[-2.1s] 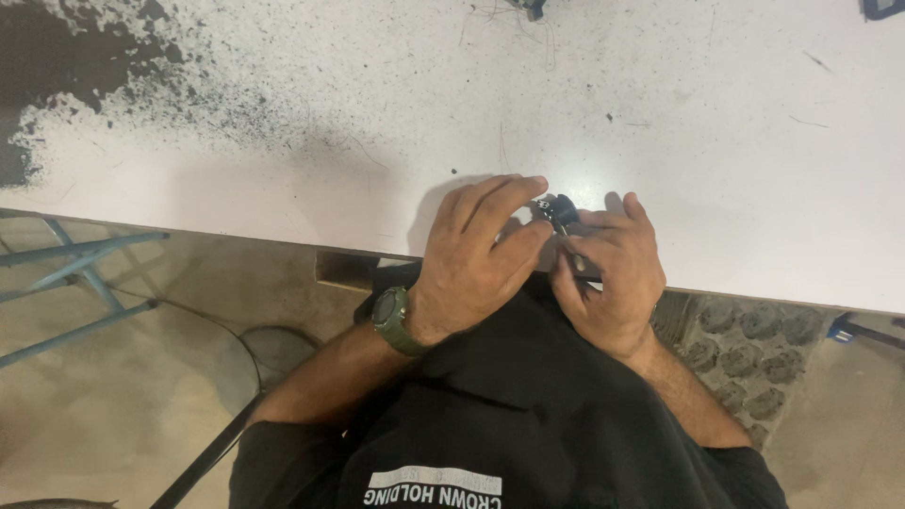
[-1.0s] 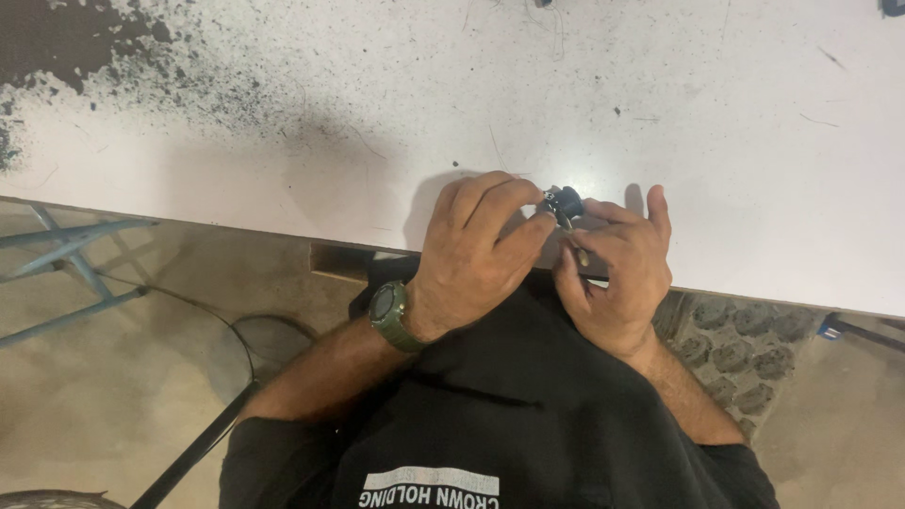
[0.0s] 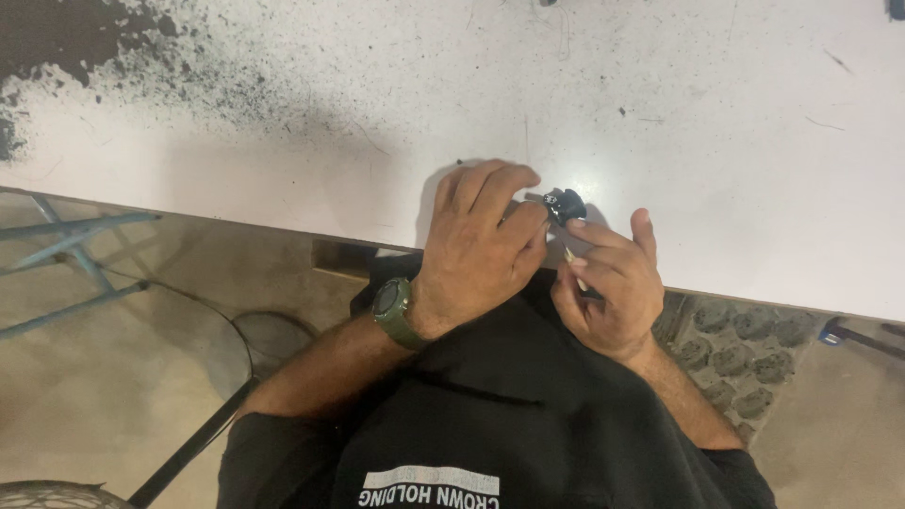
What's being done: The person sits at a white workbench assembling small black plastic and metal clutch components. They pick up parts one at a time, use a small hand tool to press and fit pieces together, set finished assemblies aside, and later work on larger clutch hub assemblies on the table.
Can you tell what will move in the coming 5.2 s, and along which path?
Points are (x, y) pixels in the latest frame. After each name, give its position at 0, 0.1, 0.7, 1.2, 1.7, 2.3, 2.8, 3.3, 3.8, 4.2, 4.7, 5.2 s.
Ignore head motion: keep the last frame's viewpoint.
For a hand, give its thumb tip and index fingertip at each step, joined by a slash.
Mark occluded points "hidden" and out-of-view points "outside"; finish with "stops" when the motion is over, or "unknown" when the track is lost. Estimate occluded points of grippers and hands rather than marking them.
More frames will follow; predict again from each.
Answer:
small blade tool with taped handle: (574, 266) (573, 259) (576, 254) (621, 207) (584, 196) (581, 198) (611, 217) (577, 250) (733, 188) (706, 167) (592, 173) (619, 213)
small black plastic and metal part: (564, 206) (563, 203) (560, 207) (563, 203) (561, 222) (568, 226) (570, 221) (569, 223) (904, 22) stops
left hand: (539, 225)/(537, 217) (539, 225)/(533, 221) (541, 228)/(537, 226) (539, 228)/(539, 202) (534, 225)/(536, 215) (551, 233)/(548, 224) (538, 232)/(530, 225) (546, 240)/(537, 237) (499, 39)/(542, 1) (525, 18)/outside (540, 214)/(567, 184) (541, 231)/(550, 209)
right hand: (568, 255)/(578, 260) (570, 253)/(577, 257) (571, 247)/(576, 249) (607, 233)/(607, 220) (551, 239)/(571, 211) (549, 243)/(573, 213) (579, 245)/(592, 232) (571, 258)/(580, 254) (717, 188)/(738, 175) (702, 192)/(695, 178) (554, 228)/(577, 186) (579, 237)/(596, 221)

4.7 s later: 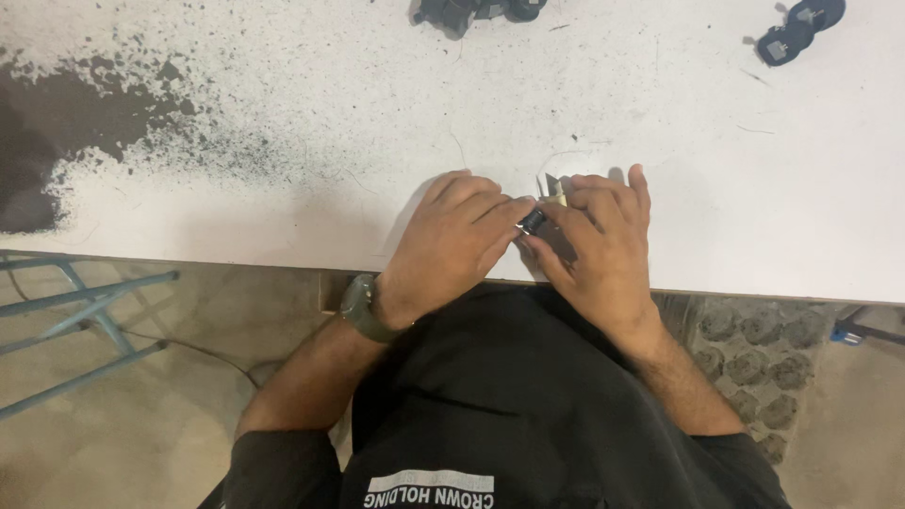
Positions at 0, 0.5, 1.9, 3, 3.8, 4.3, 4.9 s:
small blade tool with taped handle: (557, 194) (585, 226) (545, 265) (565, 195) (560, 214) (561, 215) (557, 272)
small black plastic and metal part: (533, 222) (538, 225) (536, 225) (539, 221) (534, 238) (534, 239) (547, 237)
left hand: (513, 234)/(532, 205) (517, 249)/(521, 228) (520, 246)/(521, 232) (500, 241)/(506, 184) (508, 250)/(507, 244) (509, 246)/(505, 237) (528, 253)/(516, 249)
right hand: (531, 246)/(545, 206) (553, 252)/(564, 235) (544, 268)/(548, 266) (532, 243)/(552, 208) (528, 254)/(548, 231) (532, 257)/(548, 229) (554, 273)/(560, 266)

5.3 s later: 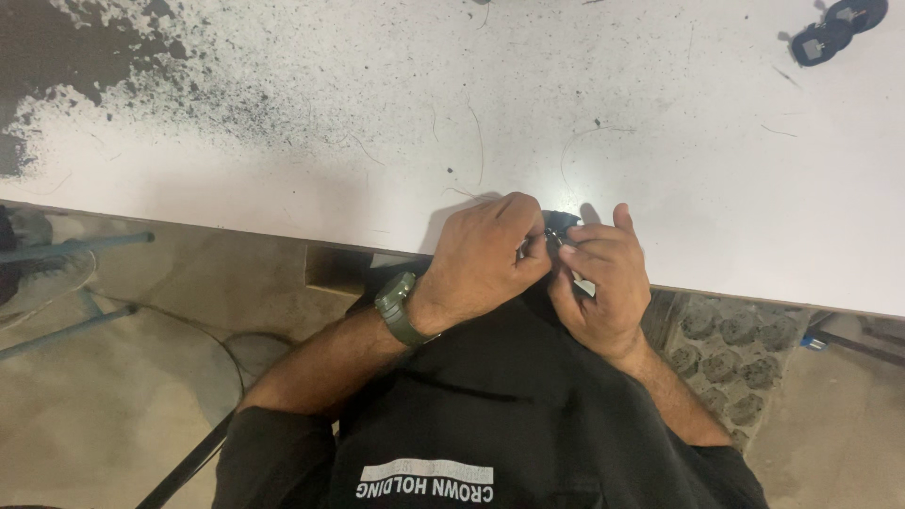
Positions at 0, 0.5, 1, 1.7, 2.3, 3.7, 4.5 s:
small blade tool with taped handle: (564, 252) (646, 217) (839, 14) (644, 165) (696, 55) outside (445, 282)
small black plastic and metal part: (560, 225) (639, 178) hidden hidden hidden hidden hidden
left hand: (537, 237)/(525, 232) (431, 161)/(426, 153) (385, 190)/(385, 177) (334, 178)/(326, 172) (332, 172)/(328, 164) (281, 188)/(280, 181) (307, 149)/(239, 52)
right hand: (560, 259)/(567, 255) (646, 216)/(661, 205) (826, 18)/outside (656, 161)/(676, 149) (693, 52)/(709, 66) outside (447, 299)/(461, 290)

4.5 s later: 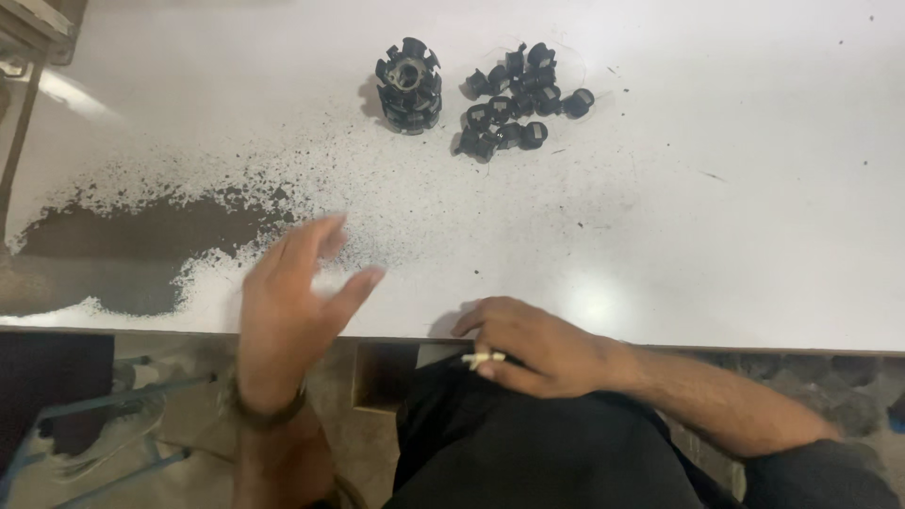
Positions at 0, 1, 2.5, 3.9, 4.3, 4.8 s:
small blade tool with taped handle: (481, 359) (596, 305) (572, 320) (570, 319) (564, 316) (569, 307)
black lobed hub with metal center: (409, 72) (453, 268) (534, 298) (531, 295) stops
left hand: (379, 271)/(339, 221) (489, 309)/(456, 217) (536, 304)/(533, 289) (534, 299)/(530, 288) (533, 299)/(529, 288) (527, 294)/(529, 275)
right hand: (484, 372)/(494, 365) (589, 318)/(603, 305) (559, 318)/(567, 302) (558, 316)/(565, 304) (558, 313)/(562, 306) (560, 303)/(568, 295)

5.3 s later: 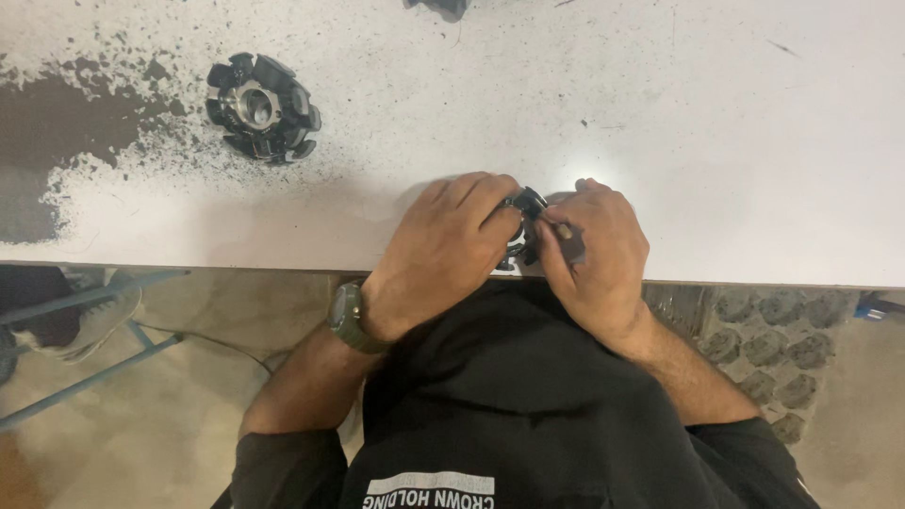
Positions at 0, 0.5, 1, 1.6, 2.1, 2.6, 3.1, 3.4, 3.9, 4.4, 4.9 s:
small blade tool with taped handle: (559, 228) (546, 245) (541, 242) (702, 167) (761, 175) (554, 227) (548, 232) (550, 228) (554, 227) (572, 222) (555, 204)
black lobed hub with metal center: (512, 229) (517, 232) (514, 232) (674, 168) (790, 121) stops
black lobed hub with metal center: (257, 105) (257, 105) (257, 105) (257, 105) (490, 201) (507, 207) stops
left hand: (507, 228)/(510, 214) (501, 217)/(498, 204) (495, 231)/(488, 223) (358, 156)/(279, 95) (522, 241)/(485, 125) (517, 218)/(508, 194) (509, 217)/(506, 202) (517, 212)/(509, 199) (511, 203)/(506, 190) (486, 204)/(479, 181) (500, 200)/(495, 188)
right hand: (544, 221)/(555, 212) (538, 241)/(543, 231) (535, 237)/(541, 231) (696, 176)/(710, 166) (747, 181)/(784, 177) (548, 231)/(560, 220) (540, 226)/(545, 215) (541, 224)/(548, 213) (544, 224)/(548, 215) (563, 218)/(576, 209) (548, 209)/(560, 201)

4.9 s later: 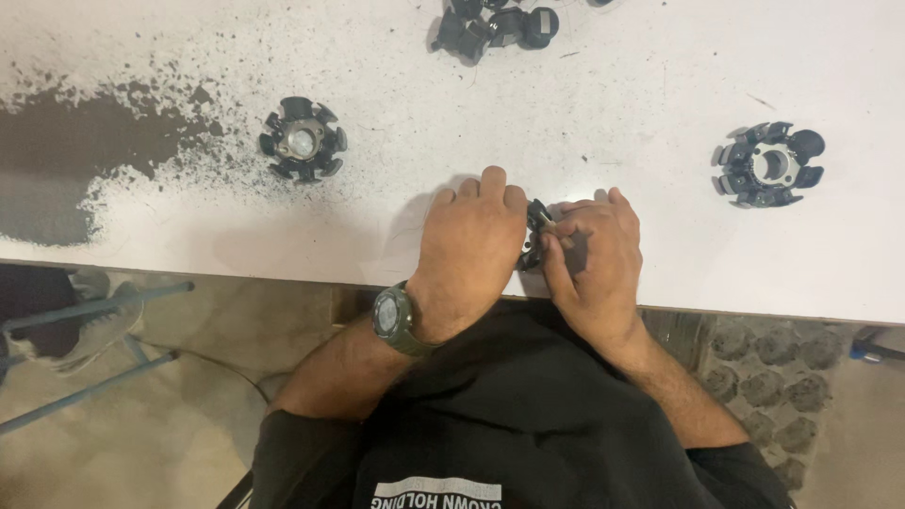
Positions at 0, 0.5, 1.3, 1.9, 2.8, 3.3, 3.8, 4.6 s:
small blade tool with taped handle: (557, 232) (560, 236) (554, 259) (553, 260) (547, 262) (540, 250) (603, 251) (574, 216)
black lobed hub with metal center: (515, 235) (514, 236) (528, 252) (529, 252) (528, 249) (527, 248) (576, 198) (684, 133)
black lobed hub with metal center: (301, 141) (301, 141) (301, 141) (301, 141) (301, 141) (301, 141) (301, 141) (500, 237)
left hand: (506, 227)/(502, 215) (505, 221)/(510, 204) (504, 245)/(508, 224) (507, 254)/(504, 237) (511, 260)/(507, 245) (510, 259)/(507, 243) (331, 177)/(310, 157) (511, 276)/(505, 213)
right hand: (551, 237)/(562, 229) (547, 235)/(562, 228) (549, 259)/(553, 252) (548, 261)/(552, 253) (544, 261)/(548, 254) (540, 251)/(543, 247) (588, 248)/(605, 251) (590, 233)/(589, 228)

